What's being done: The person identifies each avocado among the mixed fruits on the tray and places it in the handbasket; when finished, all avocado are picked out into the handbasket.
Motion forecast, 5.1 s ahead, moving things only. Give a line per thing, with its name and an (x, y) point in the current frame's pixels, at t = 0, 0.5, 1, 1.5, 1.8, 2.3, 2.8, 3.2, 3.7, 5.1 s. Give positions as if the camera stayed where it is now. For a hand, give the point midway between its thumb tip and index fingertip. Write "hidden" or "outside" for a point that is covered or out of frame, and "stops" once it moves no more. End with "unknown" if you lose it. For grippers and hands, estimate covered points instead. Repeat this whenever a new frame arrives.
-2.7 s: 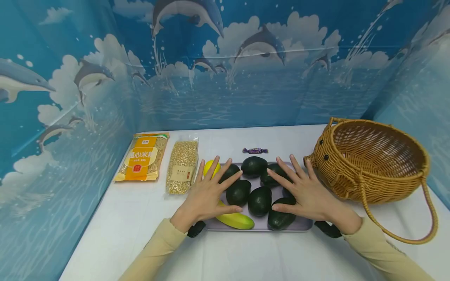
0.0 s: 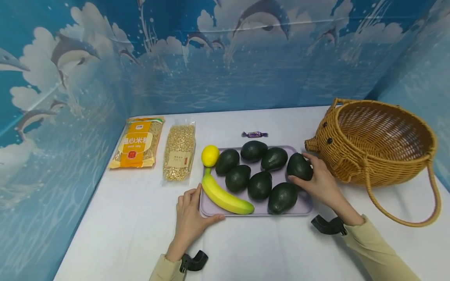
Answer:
dark green avocado: (300, 168) (305, 166) (320, 153) (352, 137) (370, 133) (390, 133) (393, 136) (376, 143) (351, 133) (351, 133)
right hand: (304, 165) (307, 164) (324, 153) (356, 136) (376, 129) (399, 128) (401, 130) (402, 131) (385, 140) (285, 191)

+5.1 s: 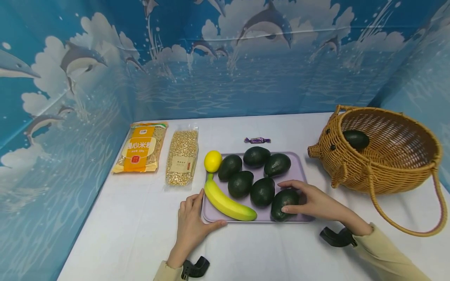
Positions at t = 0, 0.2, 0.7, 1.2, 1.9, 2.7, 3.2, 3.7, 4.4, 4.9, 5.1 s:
dark green avocado: (285, 205) (285, 204) (287, 206) (292, 200) (303, 181) (348, 155) (381, 144) (398, 143) (401, 145) (396, 145) (371, 159)
right hand: (288, 197) (287, 199) (289, 205) (296, 199) (308, 181) (355, 154) (388, 140) (407, 138) (409, 140) (406, 142) (405, 143)

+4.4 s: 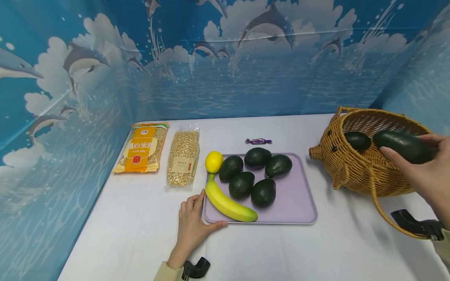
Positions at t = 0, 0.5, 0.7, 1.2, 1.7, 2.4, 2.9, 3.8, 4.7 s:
dark green avocado: (403, 147) (399, 147) (373, 161) hidden hidden hidden hidden hidden hidden
dark green avocado: (264, 193) (264, 193) (264, 193) (264, 193) (264, 193) (264, 193) (263, 194) (265, 199) (270, 201)
right hand: (411, 142) (409, 144) (408, 145) (386, 153) (322, 177) (277, 191) (267, 195) (267, 200) (269, 201)

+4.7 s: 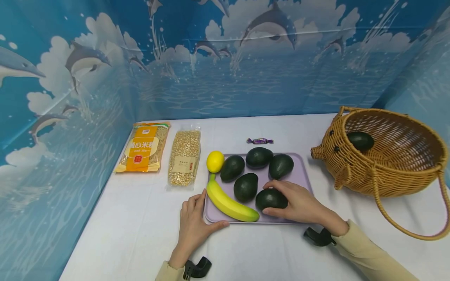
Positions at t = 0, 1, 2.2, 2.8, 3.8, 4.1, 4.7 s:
dark green avocado: (271, 201) (288, 179) (351, 142) (390, 135) (399, 143) (398, 143) (381, 163)
right hand: (271, 201) (289, 176) (356, 139) (397, 129) (407, 139) (406, 139) (402, 143)

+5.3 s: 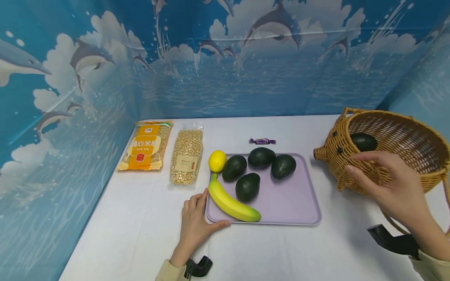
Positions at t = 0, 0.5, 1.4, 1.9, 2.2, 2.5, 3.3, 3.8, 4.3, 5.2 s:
dark green avocado: (283, 166) (283, 166) (283, 167) (283, 167) (281, 168) (282, 170) (285, 182) (284, 184) (292, 174) (342, 153)
right hand: (358, 163) (313, 169) (288, 161) (289, 160) (288, 164) (289, 168) (289, 183) (289, 184) (296, 173) (350, 152)

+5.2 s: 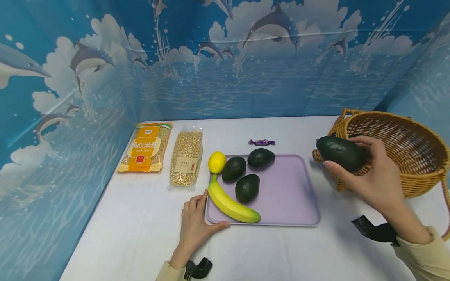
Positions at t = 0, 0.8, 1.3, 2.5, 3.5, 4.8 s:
dark green avocado: (341, 154) (404, 144) (413, 145) (401, 149) (385, 160) (385, 160)
right hand: (349, 153) (412, 138) (422, 139) (411, 145) (410, 147) (306, 167)

